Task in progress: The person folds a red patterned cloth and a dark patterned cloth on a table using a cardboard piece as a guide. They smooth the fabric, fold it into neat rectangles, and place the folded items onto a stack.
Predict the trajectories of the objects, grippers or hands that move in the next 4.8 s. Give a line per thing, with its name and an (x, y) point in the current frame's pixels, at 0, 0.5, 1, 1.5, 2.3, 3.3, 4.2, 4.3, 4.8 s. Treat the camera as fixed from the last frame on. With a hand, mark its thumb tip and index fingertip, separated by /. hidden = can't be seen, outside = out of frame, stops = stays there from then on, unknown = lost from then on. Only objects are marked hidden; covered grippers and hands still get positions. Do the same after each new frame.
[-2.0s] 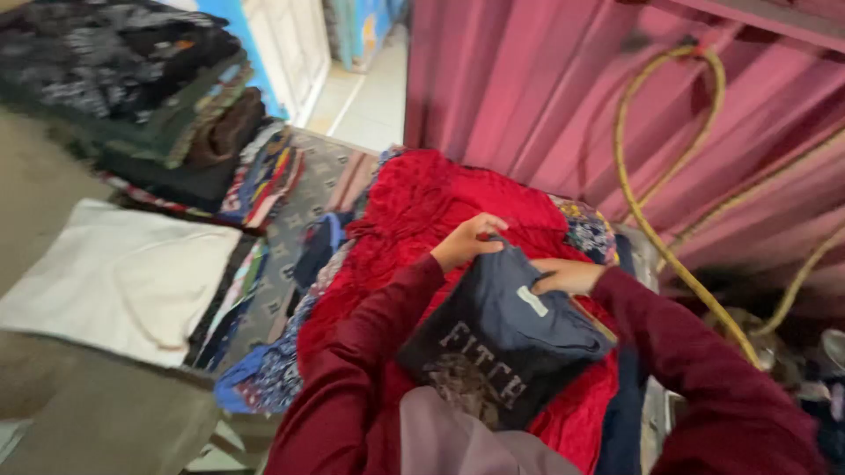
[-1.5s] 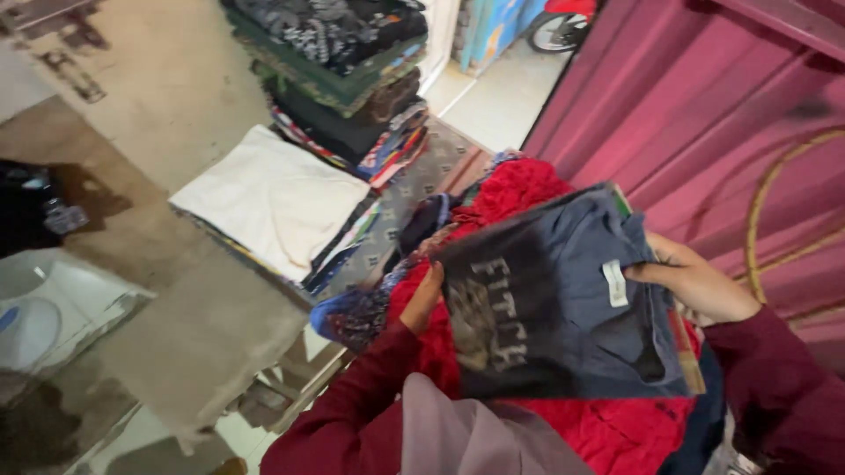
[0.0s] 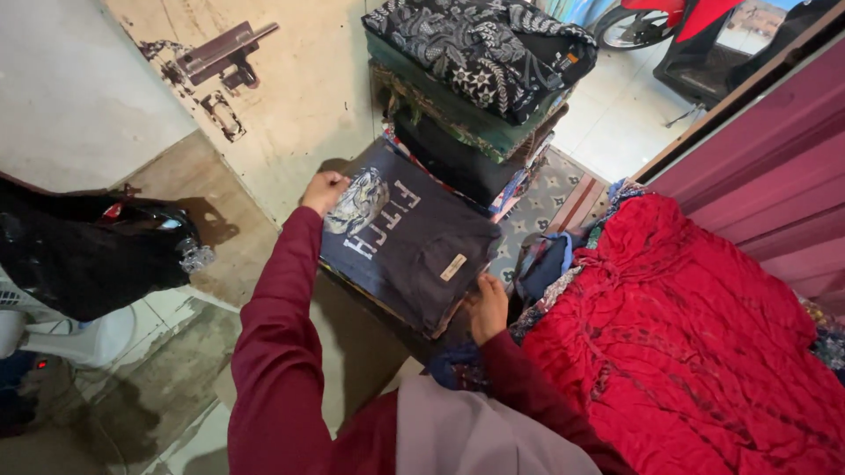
printed cardboard piece: hidden (476, 299) (567, 351) (578, 340) (578, 340) (578, 340) (579, 364) (617, 399) (664, 396)
left hand: (352, 178)/(349, 183) (352, 178)/(346, 181) (344, 180)/(339, 183) (318, 222)/(310, 226) (358, 164)/(358, 161) (363, 191)/(349, 199) (528, 287)/(531, 273) (544, 290)/(545, 278) (572, 374)/(578, 338)
right hand: (485, 278)/(481, 274) (493, 288)/(490, 285) (654, 370)/(662, 371) (434, 319)/(434, 301) (500, 225)/(501, 223) (471, 228)/(472, 205) (628, 331)/(644, 334) (669, 359)/(684, 363) (724, 374)/(735, 374)

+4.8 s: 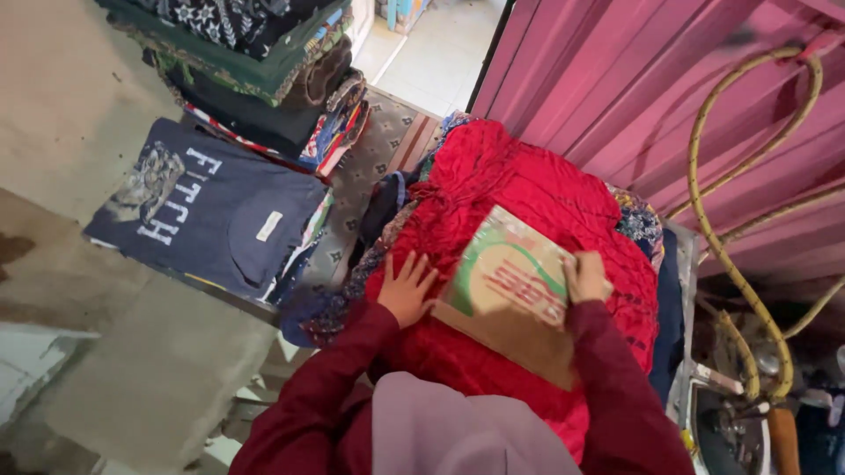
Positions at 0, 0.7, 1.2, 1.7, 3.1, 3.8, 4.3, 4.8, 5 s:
printed cardboard piece: (520, 294) (475, 284) (489, 284) (562, 342) (553, 316) (484, 251) (502, 222) stops
red patterned cloth: (535, 244) (535, 244) (535, 244) (535, 244) (535, 244) (535, 244) (553, 268) (564, 255) (568, 254)
left hand: (435, 301)/(434, 267) (431, 370)/(441, 337) (416, 335)/(419, 320) (428, 309)/(456, 283) (441, 316)/(448, 283) (396, 350)/(373, 331) (406, 348)/(400, 340) (471, 232)/(471, 222) (454, 294)/(452, 274)
right hand: (565, 259)/(575, 257) (462, 170)/(469, 164) (470, 234)/(477, 226) (517, 266)/(526, 261) (521, 246)/(535, 251) (450, 254)/(439, 230) (438, 252)/(429, 228) (445, 239)/(438, 214) (447, 235)/(439, 210)

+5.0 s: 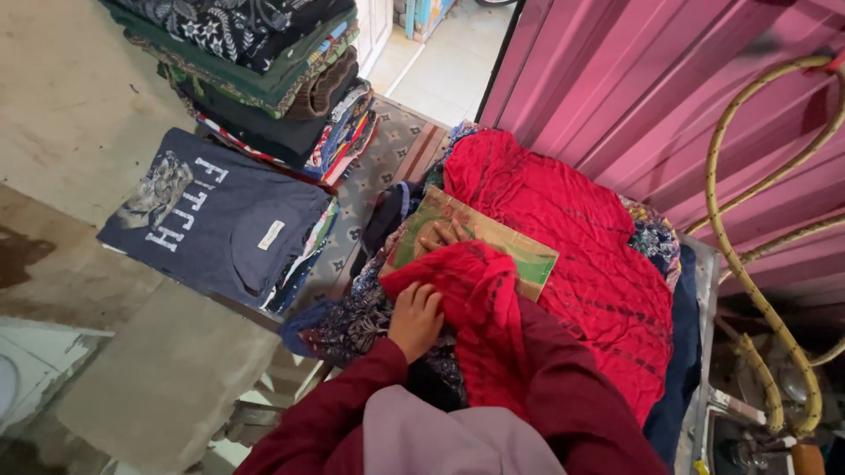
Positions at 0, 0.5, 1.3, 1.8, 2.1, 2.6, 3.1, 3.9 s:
red patterned cloth: (554, 277) (555, 280) (557, 310) (545, 278) (540, 269) (548, 282) (542, 280) (535, 284)
left hand: (441, 313)/(440, 293) (451, 301)/(444, 277) (447, 295)/(460, 257) (454, 295)/(455, 255) (453, 293)/(453, 254) (454, 294)/(455, 255) (456, 295)/(457, 252) (456, 299)/(460, 259)
right hand: (435, 252)/(428, 227) (446, 249)/(440, 228) (542, 443)/(526, 416) (631, 322)/(622, 323) (634, 334)/(647, 327) (531, 439)/(534, 436) (494, 231)/(496, 227) (590, 291)/(589, 283)

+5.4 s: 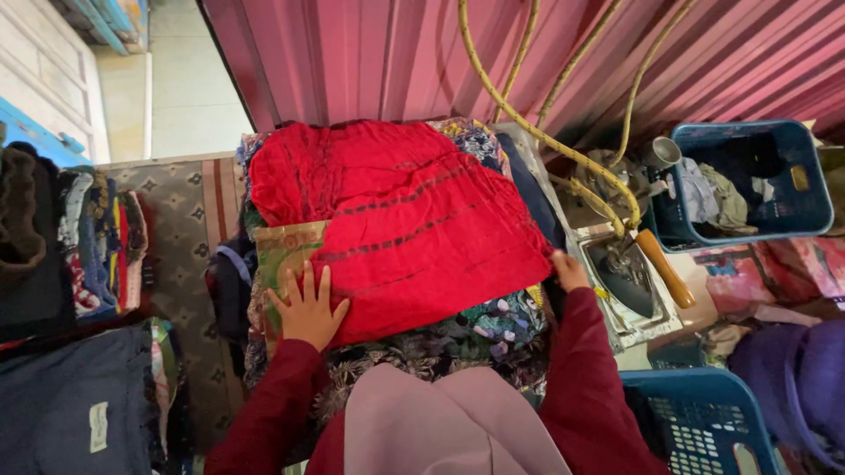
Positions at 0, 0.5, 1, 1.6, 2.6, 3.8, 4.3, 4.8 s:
red patterned cloth: (403, 235) (407, 231) (407, 226) (405, 228) (402, 228) (410, 216) (423, 221) (420, 228)
left hand: (346, 300)/(325, 266) (348, 298)/(326, 263) (351, 297)/(328, 262) (354, 294)/(332, 258) (354, 292)/(332, 255) (306, 209)/(278, 185) (312, 142)/(309, 139) (343, 307)/(316, 265)
right hand: (554, 251)/(551, 258) (461, 299)/(449, 279) (474, 227)/(483, 204) (505, 173)/(513, 152) (498, 118)/(503, 115) (356, 271)/(343, 247) (350, 277)/(340, 247) (375, 282)/(373, 268)

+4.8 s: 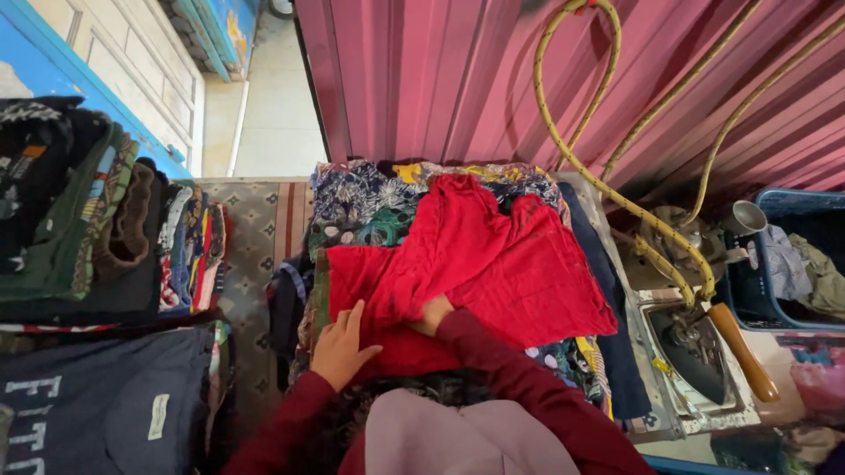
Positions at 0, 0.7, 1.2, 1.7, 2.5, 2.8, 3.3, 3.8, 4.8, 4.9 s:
red patterned cloth: (465, 280) (455, 295) (461, 319) (458, 313) (462, 314) (454, 312) (461, 314) (459, 322) (461, 318) (463, 311)
left hand: (378, 347)/(359, 302) (375, 348)/(368, 324) (361, 344)/(368, 330) (361, 351)/(376, 321) (367, 356)/(386, 337) (378, 299)/(380, 284) (397, 357)/(399, 328) (391, 376)/(392, 371) (361, 299)/(353, 305) (358, 281)/(359, 288)
right hand: (412, 325)/(412, 310) (475, 209)/(472, 204) (568, 432)/(574, 424) (532, 254)/(546, 252) (604, 280)/(606, 281) (584, 274)/(599, 259) (567, 334)/(589, 331) (587, 428)/(603, 413) (597, 300)/(592, 300) (624, 268)/(619, 266)

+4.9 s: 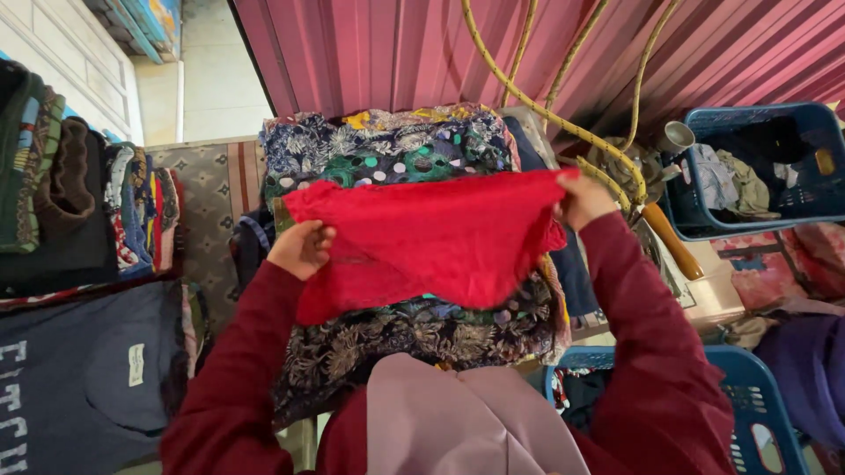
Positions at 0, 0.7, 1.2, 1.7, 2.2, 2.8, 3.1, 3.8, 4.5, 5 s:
left hand: (319, 224)/(321, 230) (338, 257)/(340, 254) (346, 279)/(344, 271) (501, 242)/(504, 234) (488, 282)/(494, 276) (400, 225)/(386, 196) (366, 232)/(352, 204) (372, 273)/(374, 236) (516, 236)/(513, 228) (470, 140)/(481, 139)
right hand: (563, 176)/(559, 176) (539, 230)/(546, 231) (539, 249)/(551, 247) (534, 253)/(542, 246) (484, 222)/(482, 209) (509, 207)/(502, 188) (544, 200)/(538, 178) (543, 231)/(550, 232) (551, 212)/(548, 211) (540, 191)/(543, 180)

